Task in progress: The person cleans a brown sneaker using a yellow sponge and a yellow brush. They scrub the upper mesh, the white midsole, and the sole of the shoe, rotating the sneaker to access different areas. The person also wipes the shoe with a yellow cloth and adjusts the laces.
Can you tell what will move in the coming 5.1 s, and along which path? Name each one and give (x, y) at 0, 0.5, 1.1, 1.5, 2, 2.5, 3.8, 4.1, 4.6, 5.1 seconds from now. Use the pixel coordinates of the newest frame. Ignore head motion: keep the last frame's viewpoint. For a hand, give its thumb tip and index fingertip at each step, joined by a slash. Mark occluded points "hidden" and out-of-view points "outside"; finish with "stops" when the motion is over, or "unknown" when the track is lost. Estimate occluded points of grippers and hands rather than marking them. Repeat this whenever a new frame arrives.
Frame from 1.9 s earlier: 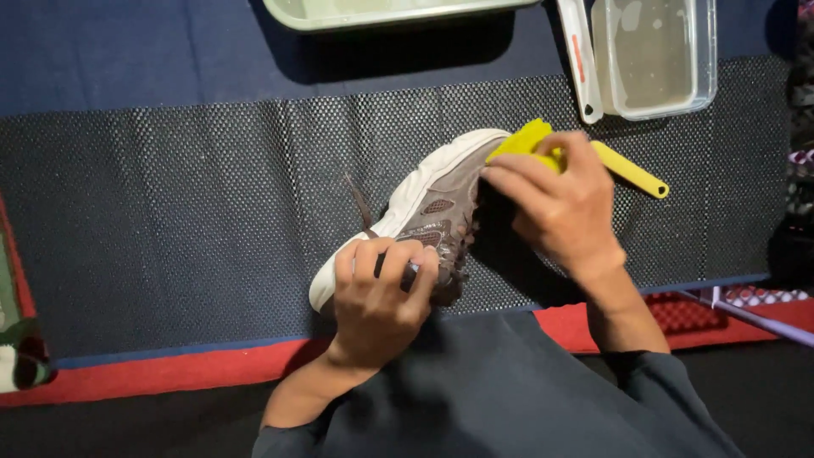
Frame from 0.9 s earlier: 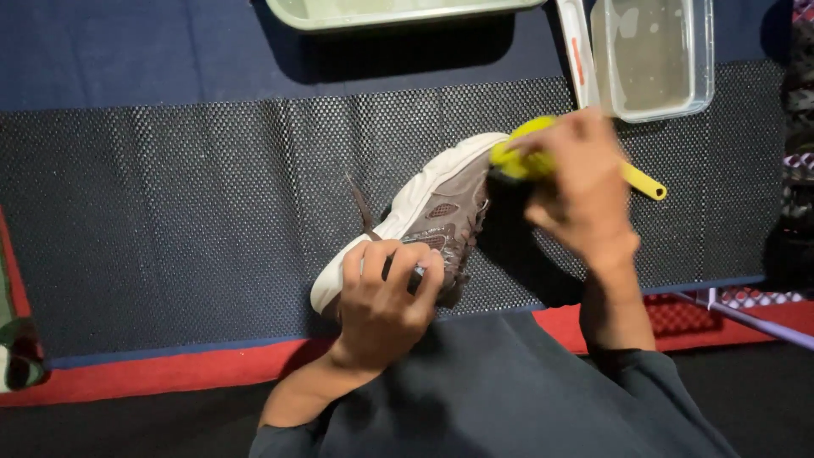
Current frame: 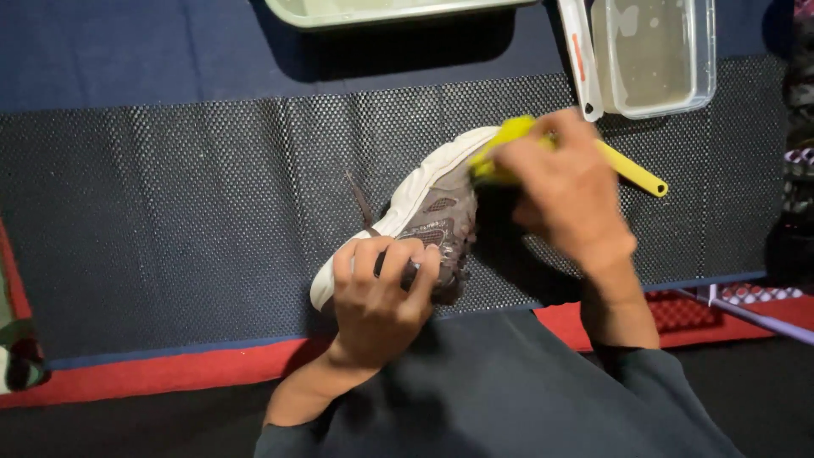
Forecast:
brown sneaker with white sole: (418, 218) (421, 218) (424, 211) (427, 209) (427, 210) (428, 210) (402, 178) stops
yellow and grey cloth: (507, 150) (553, 139) (560, 194) (565, 190) (564, 195) (564, 195) (572, 172) (578, 200) (613, 204) (594, 170)
left hand: (426, 246)/(428, 256) (407, 256)/(432, 251) (389, 259)/(423, 242) (388, 249)/(429, 241) (391, 249)/(428, 244) (393, 268)/(427, 239) (479, 203)/(519, 174) (518, 191)/(595, 150) (597, 173)/(621, 164) (548, 201)/(577, 191)
right hand: (520, 181)/(501, 160) (570, 164)/(543, 134) (596, 182)/(606, 145) (546, 238)/(562, 190) (587, 217)/(594, 176) (627, 189)/(600, 164) (565, 212)/(565, 197) (579, 209)/(593, 183) (613, 231)/(639, 181) (631, 235)/(621, 211)

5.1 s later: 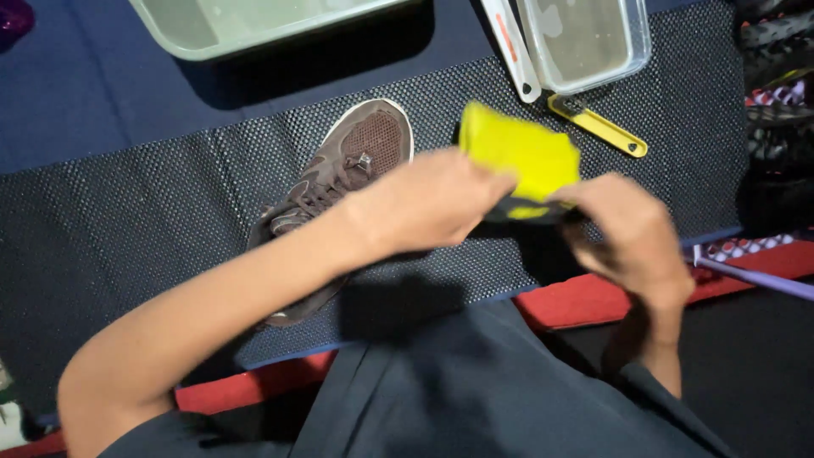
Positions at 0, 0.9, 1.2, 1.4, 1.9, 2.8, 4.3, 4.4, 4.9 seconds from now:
brown sneaker with white sole: (328, 201) (328, 201) (327, 216) (330, 219) (330, 217) (344, 247) (313, 293) (314, 291) (328, 284)
yellow and grey cloth: (521, 163) (493, 142) (396, 127) (431, 157) (454, 192) (464, 213) (361, 197) (369, 180) (411, 157)
left hand: (476, 203)/(504, 188) (235, 256)/(259, 190) (294, 248)/(289, 182) (278, 230)/(286, 180) (267, 224)/(287, 189) (316, 299)/(328, 259) (305, 333)/(302, 332) (306, 336)/(302, 333) (314, 338)/(304, 331)
right hand: (571, 223)/(555, 201) (505, 145)/(485, 122) (414, 130)/(387, 113) (443, 151)/(419, 133) (456, 170)/(434, 155) (478, 183)/(467, 156) (353, 210)/(339, 230) (356, 200)/(339, 222) (394, 191)/(386, 197)

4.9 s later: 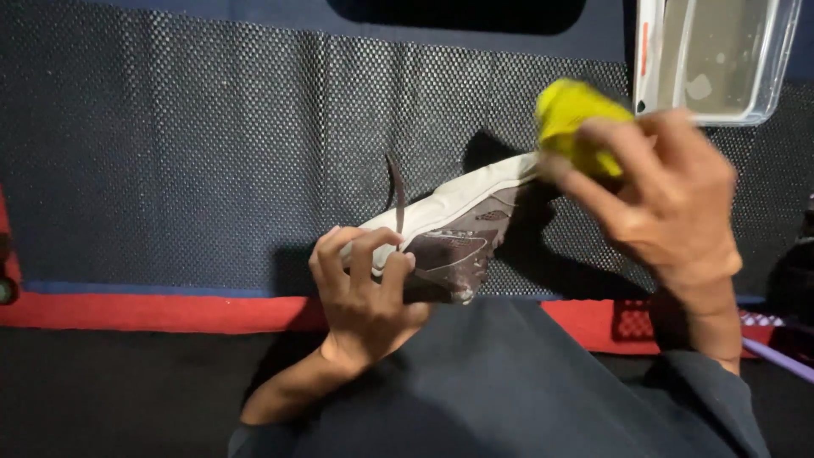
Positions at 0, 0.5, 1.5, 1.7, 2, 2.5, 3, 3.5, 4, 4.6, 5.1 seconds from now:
brown sneaker with white sole: (443, 229) (442, 231) (472, 213) (473, 209) (476, 210) (475, 206) (476, 206) (488, 190) (470, 155) (450, 129) (440, 136)
yellow and grey cloth: (580, 127) (566, 129) (687, 110) (603, 126) (657, 112) (619, 120) (606, 116) (626, 159) (630, 170) (590, 135) (498, 165)
left hand: (411, 279)/(402, 269) (423, 268)/(405, 267) (430, 261)/(414, 253) (420, 259)/(418, 245) (415, 260)/(419, 242) (411, 265)/(419, 239) (414, 260)/(422, 239) (421, 247)/(410, 211) (435, 235)/(407, 193) (371, 172)/(360, 181) (379, 171)/(365, 187)
right hand: (538, 156)/(545, 158) (539, 148)/(537, 154) (696, 114)/(646, 127) (601, 142)/(574, 137) (628, 115)/(598, 118) (605, 114)/(582, 122) (607, 120)/(583, 125) (642, 174)/(616, 142) (680, 143)/(680, 148) (601, 139)/(603, 100) (492, 205)/(463, 196)

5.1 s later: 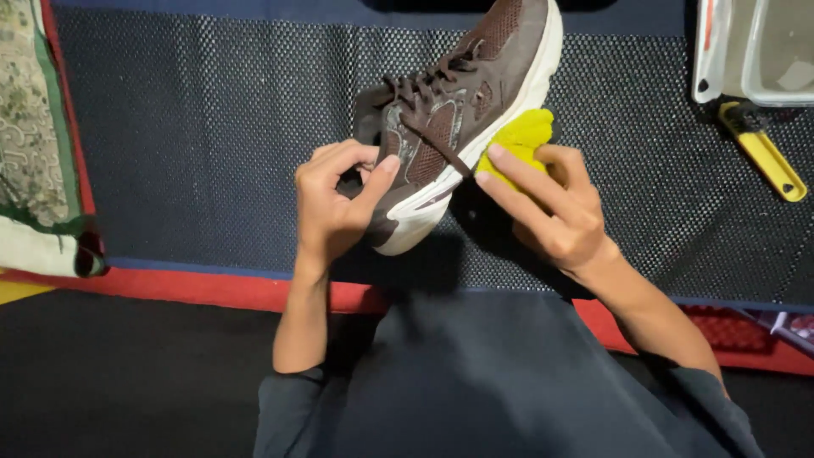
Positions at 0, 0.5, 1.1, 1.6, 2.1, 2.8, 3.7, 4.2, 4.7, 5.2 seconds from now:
brown sneaker with white sole: (455, 121) (462, 127) (474, 129) (478, 126) (480, 127) (482, 129) (484, 128) (489, 129) (491, 144) (478, 162)
yellow and grey cloth: (519, 150) (471, 221) (561, 154) (572, 145) (592, 110) (610, 88) outside (640, 14) (680, 165) (632, 165)
left hand: (397, 157)/(383, 173) (416, 167)/(408, 184) (440, 183)/(422, 194) (449, 185)/(429, 198) (455, 185)/(432, 199) (453, 187)/(431, 202) (461, 191)/(439, 201) (471, 192)/(447, 203) (470, 220)/(445, 216) (463, 219)/(450, 195)
right hand: (511, 193)/(481, 183) (483, 262)/(455, 253) (543, 187)/(520, 173) (578, 142)/(550, 135) (598, 123)/(570, 119) (604, 81)/(585, 73) (644, 11)/outside (624, 36)/(589, 26) (689, 150)/(681, 106) (633, 179)/(621, 149)

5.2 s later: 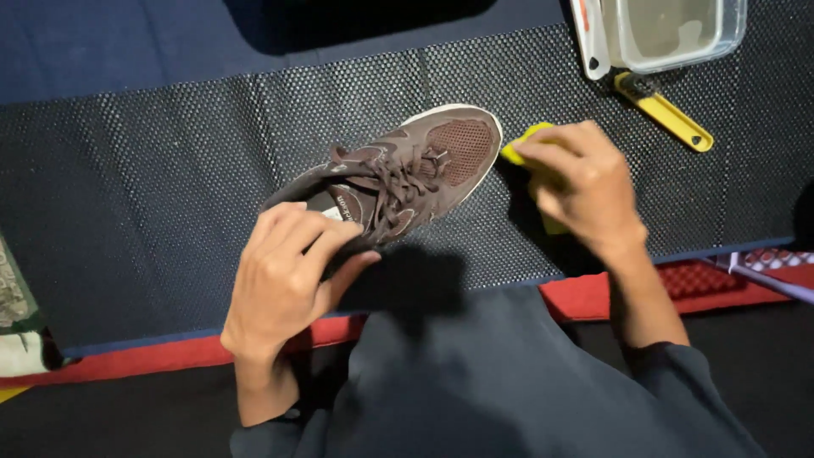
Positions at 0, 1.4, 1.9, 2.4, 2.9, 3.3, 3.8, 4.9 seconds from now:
brown sneaker with white sole: (388, 188) (401, 185) (382, 191) (382, 200) (376, 225) (393, 215) stops
yellow and grey cloth: (534, 159) (507, 175) (537, 207) (546, 196) (602, 184) (513, 196) (438, 239) (424, 237)
left hand: (373, 250)/(355, 230) (310, 200)/(319, 166) (266, 212)/(231, 177) (295, 235)/(289, 197) (373, 291)/(246, 224) (430, 288)/(325, 253) (439, 309)/(331, 266) (438, 305)/(342, 267)
right hand: (541, 171)/(519, 147) (500, 199)/(486, 190) (529, 195)/(526, 192) (595, 160)/(566, 150) (622, 185)/(649, 113) (541, 219)/(530, 197) (430, 264)/(395, 253) (426, 236)/(405, 230)

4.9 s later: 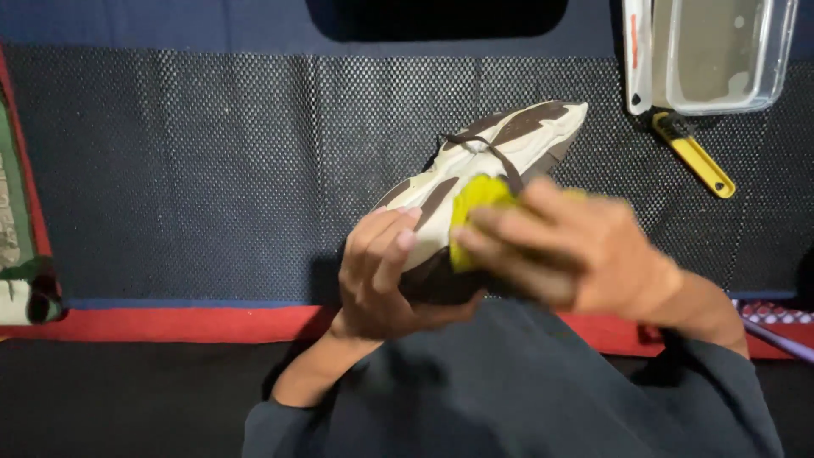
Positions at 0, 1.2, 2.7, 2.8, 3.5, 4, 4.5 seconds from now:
yellow and grey cloth: (490, 219) (504, 220) (526, 154) (502, 210) (549, 173) (485, 235) (508, 193)
left hand: (482, 291)/(408, 235) (487, 293)/(409, 239) (478, 289)/(401, 239) (477, 295)/(404, 243) (464, 288)/(405, 247) (467, 296)/(411, 250) (459, 296)/(425, 259)
right hand: (491, 218)/(472, 209) (488, 244)/(467, 224) (483, 188)/(490, 184) (478, 242)/(466, 227) (533, 196)/(513, 191) (482, 258)/(464, 243) (491, 211)/(488, 210)

